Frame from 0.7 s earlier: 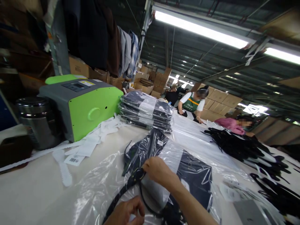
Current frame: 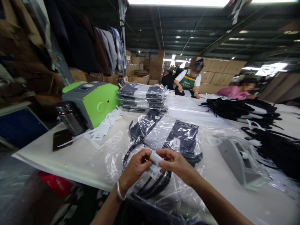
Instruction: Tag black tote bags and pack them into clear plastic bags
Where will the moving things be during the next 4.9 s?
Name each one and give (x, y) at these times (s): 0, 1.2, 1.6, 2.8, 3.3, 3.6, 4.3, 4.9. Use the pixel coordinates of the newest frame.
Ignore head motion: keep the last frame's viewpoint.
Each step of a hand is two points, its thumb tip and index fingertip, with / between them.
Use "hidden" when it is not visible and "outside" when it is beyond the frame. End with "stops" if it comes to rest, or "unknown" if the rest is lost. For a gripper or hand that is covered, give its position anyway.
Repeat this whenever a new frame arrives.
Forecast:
black tote bags in clear plastic bag: (162, 153) (162, 153) (158, 151) (164, 125) (180, 133) (182, 144) (184, 159) (174, 149)
white barcode label: (155, 165) (92, 132) (94, 134) stops
left hand: (154, 162)/(156, 158) (95, 136)/(92, 129) (110, 148)/(106, 147) unknown
right hand: (159, 163)/(156, 155) (202, 164)/(202, 161) (195, 162)/(198, 167) unknown

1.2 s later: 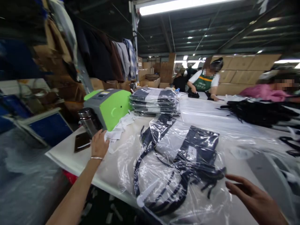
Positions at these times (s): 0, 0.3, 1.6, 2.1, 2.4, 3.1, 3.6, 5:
black tote bags in clear plastic bag: (176, 159) (173, 162) (177, 132) (198, 142) (200, 155) (203, 173) (190, 159) (193, 159)
left hand: (110, 141)/(108, 134) (123, 153)/(120, 151) unknown
right hand: (228, 184)/(228, 179) (218, 179)/(222, 186) unknown

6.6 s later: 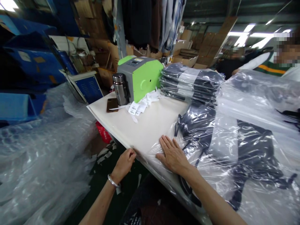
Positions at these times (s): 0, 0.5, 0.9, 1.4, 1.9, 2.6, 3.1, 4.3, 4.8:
black tote bags in clear plastic bag: (225, 159) (223, 158) (223, 158) (223, 158) (228, 163) (222, 161) (221, 160) (238, 165) (235, 167)
left hand: (135, 153)/(134, 158) (116, 164)/(115, 170) (135, 146)/(137, 151) (126, 156)/(126, 158) (147, 161)/(147, 169) (139, 153)/(137, 154) unknown

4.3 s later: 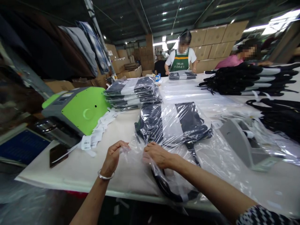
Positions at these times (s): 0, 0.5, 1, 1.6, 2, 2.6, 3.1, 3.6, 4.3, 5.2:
left hand: (126, 148)/(125, 153) (124, 152)/(123, 155) (161, 132)/(158, 133) (150, 134)/(146, 137) (144, 136)/(141, 137) (167, 150)/(171, 142) (167, 149)/(169, 141) stops
right hand: (143, 158)/(148, 161) (153, 159)/(159, 163) (168, 138)/(171, 125) (170, 132)/(171, 135) (170, 136)/(168, 139) (196, 130)/(192, 129) (274, 146)/(268, 153) (284, 144)/(287, 146) (276, 171)/(283, 179) (170, 137)/(175, 132)

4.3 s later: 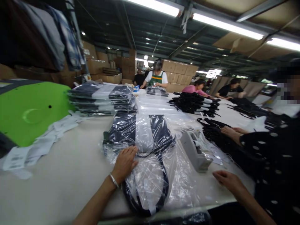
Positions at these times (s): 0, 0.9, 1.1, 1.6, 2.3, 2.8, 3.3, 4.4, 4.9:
black tote bags in clear plastic bag: (143, 153) (142, 150) (142, 150) (142, 151) (141, 150) (145, 149) (147, 155) (149, 163) (149, 158)
left hand: (135, 159)/(138, 149) (136, 159)/(138, 149) (135, 158)/(138, 149) (125, 149)/(124, 141) (117, 136)/(115, 126) (121, 131)/(118, 122) (134, 202)/(143, 185) (142, 205)/(148, 200) (156, 208)/(154, 215)
right hand: (208, 169)/(212, 174) (140, 146)/(145, 141) (142, 142)/(146, 136) (150, 133)/(156, 125) (165, 148)/(168, 146) (169, 149)/(172, 147) (167, 217)/(166, 221) outside (201, 211)/(193, 205)

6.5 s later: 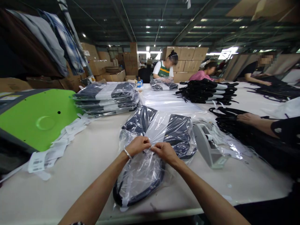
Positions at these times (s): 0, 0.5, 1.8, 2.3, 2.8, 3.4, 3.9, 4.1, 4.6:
left hand: (150, 145)/(149, 148) (148, 147)/(147, 148) (149, 147)/(146, 145) (148, 146)/(146, 146) (147, 145)/(145, 146) (145, 144)/(146, 143) (147, 144)/(145, 144) (144, 139)/(144, 144) (141, 143)/(140, 143)
right hand: (152, 149)/(155, 153) (176, 163)/(177, 162) (221, 145)/(222, 149) (232, 166)/(234, 165) (212, 161)/(214, 163) (148, 147)/(150, 145) (149, 146)/(150, 129) stops

